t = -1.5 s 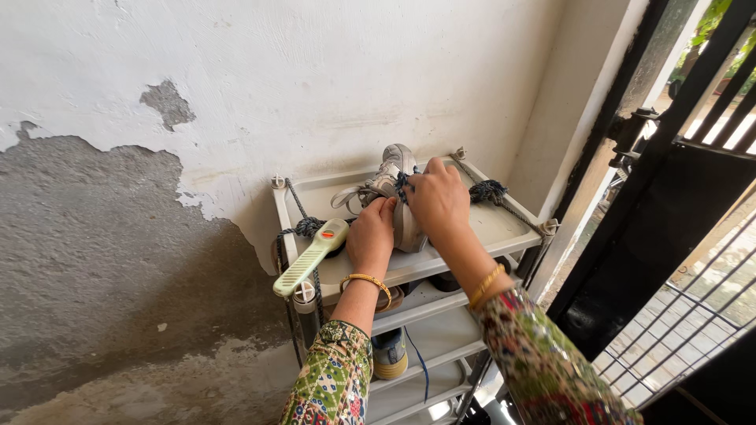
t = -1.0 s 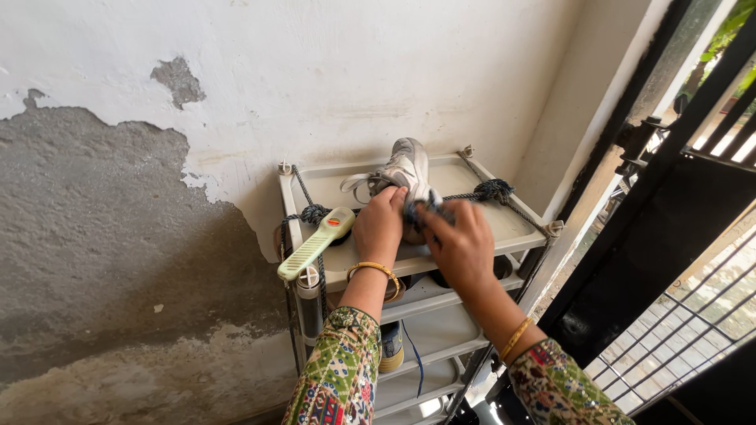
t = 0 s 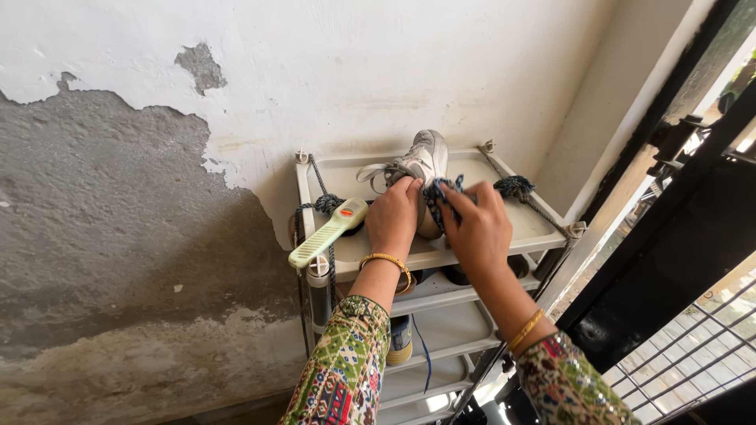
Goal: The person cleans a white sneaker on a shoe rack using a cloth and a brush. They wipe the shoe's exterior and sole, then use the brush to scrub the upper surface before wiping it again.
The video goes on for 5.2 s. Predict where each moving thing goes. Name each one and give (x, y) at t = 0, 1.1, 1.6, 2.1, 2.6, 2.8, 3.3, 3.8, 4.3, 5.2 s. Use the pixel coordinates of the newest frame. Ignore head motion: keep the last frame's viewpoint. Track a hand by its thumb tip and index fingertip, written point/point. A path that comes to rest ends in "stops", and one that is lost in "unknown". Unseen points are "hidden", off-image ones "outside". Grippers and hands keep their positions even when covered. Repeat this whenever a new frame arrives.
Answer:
blue patterned cloth: (439, 196) (437, 191) (426, 166) (424, 181) (413, 158) (427, 189) (418, 160) (427, 196) (437, 138) (458, 75)
left hand: (419, 178)/(414, 192) (416, 180)/(413, 194) (415, 182)/(414, 190) (411, 181)/(412, 189) (412, 181)/(412, 193) (411, 182)/(412, 193) (414, 182)/(412, 197) (415, 181)/(412, 195) (419, 194)/(412, 194) (434, 193)/(409, 200)
right hand: (441, 204)/(443, 187) (437, 199)/(439, 185) (430, 164)/(435, 162) (425, 194)/(423, 178) (421, 162)/(417, 157) (434, 212)/(424, 193) (423, 162)/(423, 156) (435, 220)/(426, 198) (442, 91)/(441, 86) (473, 71)/(482, 43)

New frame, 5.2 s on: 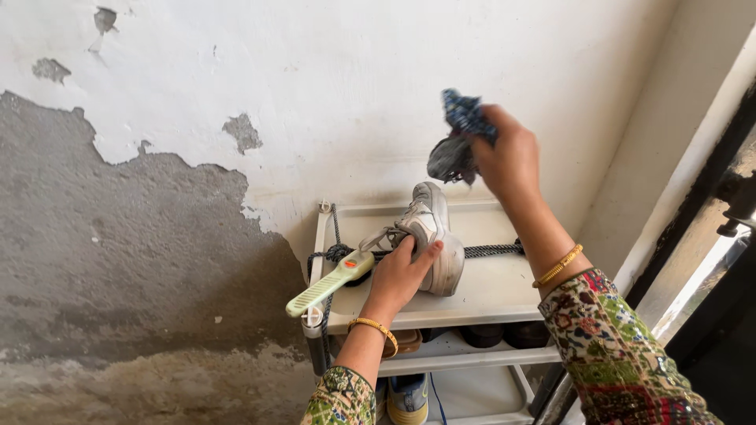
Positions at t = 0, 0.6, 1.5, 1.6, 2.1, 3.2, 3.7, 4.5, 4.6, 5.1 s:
white sneaker: (431, 234) (435, 249) (434, 230) (434, 229) (432, 241) (422, 233) (423, 233) (416, 236) (414, 237) (415, 213)
blue patterned cloth: (458, 136) (419, 210) (434, 232) (436, 232) (411, 203) (418, 221) (419, 216) (409, 212) (405, 210) (434, 233)
left hand: (438, 246)/(420, 250) (458, 260)/(421, 247) (450, 252)/(421, 248) (449, 253)/(421, 248) (465, 271)/(416, 242) (466, 289)/(427, 264) (470, 283)/(422, 247) (466, 278)/(416, 248) (465, 275)/(416, 249) (428, 259)/(423, 262)
right hand: (473, 132)/(480, 106) (419, 226)/(412, 218) (451, 241)/(448, 231) (452, 243)/(450, 232) (416, 208)/(418, 191) (430, 226)/(429, 212) (432, 218)/(435, 207) (421, 212)/(420, 200) (416, 212)/(415, 200) (438, 254)/(433, 241)

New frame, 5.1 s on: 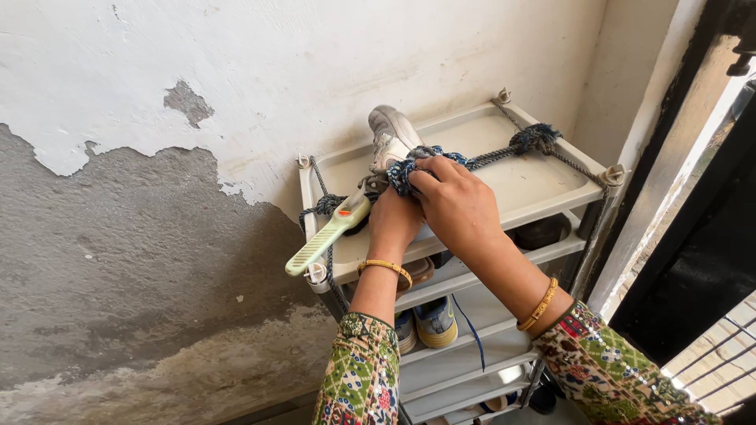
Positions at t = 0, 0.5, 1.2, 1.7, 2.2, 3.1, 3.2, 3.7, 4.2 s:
white sneaker: (393, 151) (389, 162) (386, 166) (393, 148) (389, 162) (456, 166) (473, 187) (475, 182) (480, 191)
blue patterned cloth: (411, 169) (395, 156) (390, 154) (415, 165) (397, 146) (528, 185) (540, 161) (456, 139) (489, 143)
left hand: (418, 195)/(415, 199) (450, 212)/(403, 191) (454, 210)/(400, 191) (447, 203)/(415, 200) (462, 209)/(406, 190) (411, 233)/(414, 200) (428, 218)/(452, 190) (479, 203)/(460, 194) (483, 194)/(464, 173)
right hand: (420, 189)/(413, 177) (414, 156)/(404, 148) (404, 152)/(396, 139) (428, 183)/(424, 168) (407, 144)/(403, 133) (539, 189)/(541, 173) (551, 167)/(554, 154) (459, 146)/(460, 137) (496, 137)/(505, 125)

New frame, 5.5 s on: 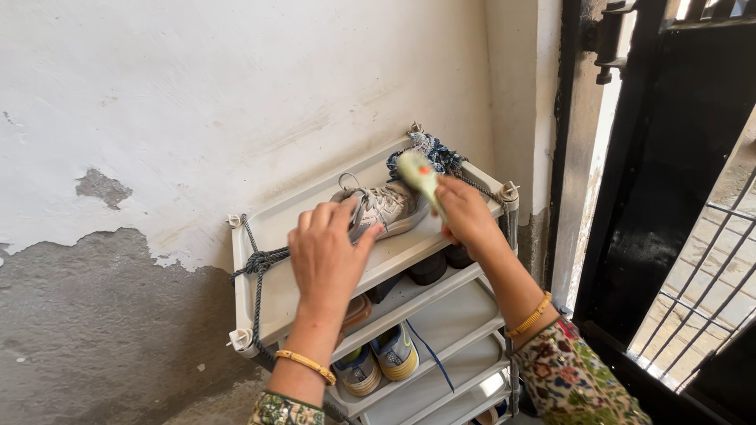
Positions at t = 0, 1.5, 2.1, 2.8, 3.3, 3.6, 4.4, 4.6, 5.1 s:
white sneaker: (382, 213) (375, 208) (353, 210) (361, 207) (360, 204) (354, 194) (313, 206) (314, 198) (310, 228)
blue patterned cloth: (432, 153) (410, 159) (367, 186) (392, 188) (393, 177) (372, 217) (318, 218) (284, 230) (295, 173)
light green shoe brush: (425, 182) (388, 174) stops
left hand: (381, 232)/(353, 204) (373, 227)/(358, 204) (368, 225)/(357, 207) (366, 219)/(356, 201) (368, 217)/(357, 199) (348, 210)/(333, 196) (284, 211)/(284, 201) (280, 215)/(291, 210) (283, 209)/(298, 216)
right hand: (438, 194)/(429, 182) (406, 162)/(397, 144) (379, 184)/(378, 174) (406, 220)/(400, 191) (408, 206)/(410, 180) (382, 236)/(385, 227) (320, 253)/(318, 231) (289, 245)/(280, 211) (295, 180)/(299, 167)

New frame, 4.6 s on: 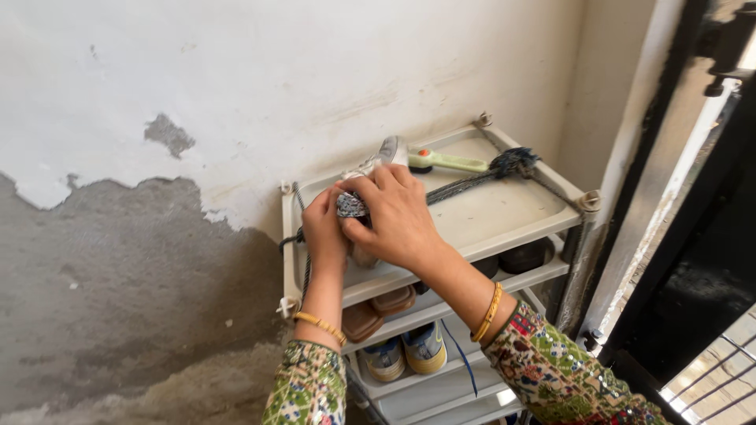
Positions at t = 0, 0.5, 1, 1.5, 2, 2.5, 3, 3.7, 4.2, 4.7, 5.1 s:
white sneaker: (372, 177) (366, 207) (359, 206) (367, 191) (385, 219) (386, 213) (361, 201) (377, 200) (365, 182) (372, 180) (366, 188)
blue patterned cloth: (351, 205) (357, 149) (347, 174) (348, 220) (361, 190) (380, 216) (361, 187) (362, 167) (349, 189) (359, 197) (349, 176)
left hand: (337, 189)/(347, 186) (343, 184)/(355, 193) (338, 189)/(340, 185) (346, 193)/(353, 197) (359, 201)/(363, 199) (349, 181)/(350, 183) (342, 183)/(349, 190) (353, 185)/(361, 189) (348, 186)/(361, 190) (353, 186)/(363, 196) (348, 189)/(360, 193)
right hand: (352, 221)/(348, 185) (355, 157)/(360, 143) (339, 184)/(361, 180) (354, 235)/(341, 202) (352, 209)/(363, 187) (355, 192)/(367, 186) (365, 198)/(372, 182) (370, 182)/(378, 166) (359, 200)/(361, 183) (369, 215)/(370, 192) (362, 184)/(369, 168)

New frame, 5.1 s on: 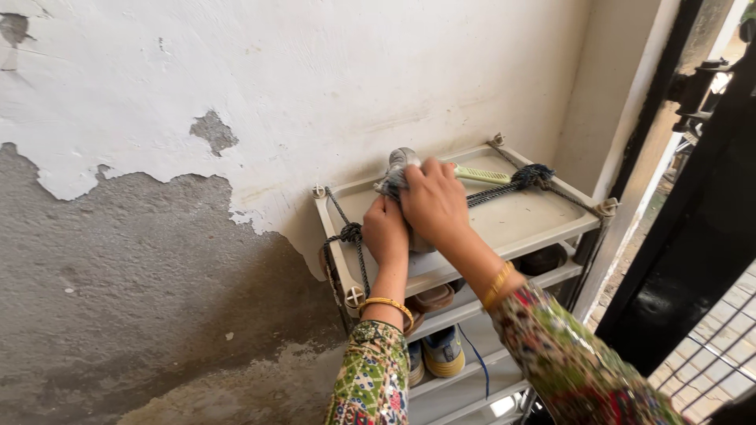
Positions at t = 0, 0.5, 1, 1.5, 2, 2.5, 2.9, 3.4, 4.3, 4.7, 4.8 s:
white sneaker: (404, 195) (411, 189) (416, 215) (406, 187) (400, 189) (412, 221) (414, 188) (415, 202) (416, 185) (411, 184) (412, 205)
blue patterned cloth: (395, 181) (416, 221) (404, 173) (408, 213) (406, 192) (395, 171) (415, 210) (408, 178) (415, 188) (413, 196) (404, 186)
left hand: (389, 194)/(396, 200) (394, 192)/(398, 202) (399, 194)/(400, 201) (385, 205)/(387, 202) (374, 202)/(374, 206) (391, 194)/(390, 200) stops
right hand: (407, 188)/(414, 175) (427, 237)/(427, 213) (411, 178)/(418, 169) (418, 225)/(418, 205) (414, 210)/(419, 194) (404, 175)/(409, 169) (426, 222)/(430, 199) (418, 189)/(427, 178) (424, 203)/(433, 191) (422, 210)/(429, 195) (415, 192)/(421, 180)

